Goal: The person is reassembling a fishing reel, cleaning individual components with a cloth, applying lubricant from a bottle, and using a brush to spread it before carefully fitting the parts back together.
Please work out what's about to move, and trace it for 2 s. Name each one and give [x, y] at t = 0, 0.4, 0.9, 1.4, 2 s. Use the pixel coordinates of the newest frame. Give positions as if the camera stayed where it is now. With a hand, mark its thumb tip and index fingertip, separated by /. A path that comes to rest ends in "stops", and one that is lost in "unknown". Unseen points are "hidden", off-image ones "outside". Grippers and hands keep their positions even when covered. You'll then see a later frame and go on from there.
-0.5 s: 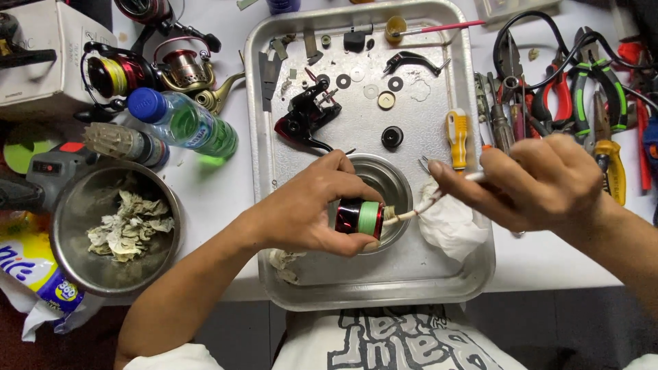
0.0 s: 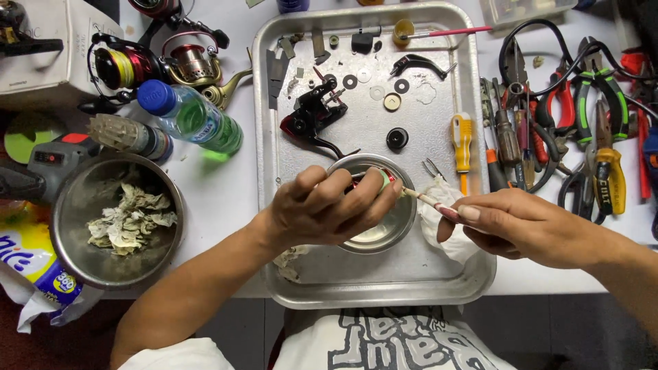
black and red reel spool with green line: [372, 185] [364, 201] [364, 188] [353, 204] [353, 201]
white and red toothbrush: [444, 210] [440, 184] [431, 216] [517, 75] [577, 13]
left hand: [393, 187]/[395, 179] [380, 227]/[381, 183] [377, 194]/[372, 159] [364, 222]/[368, 177] [362, 222]/[366, 176]
right hand: [460, 215]/[438, 245] [454, 178]/[438, 164] [443, 223]/[423, 238] [522, 97]/[528, 90] [576, 17]/[585, 18]

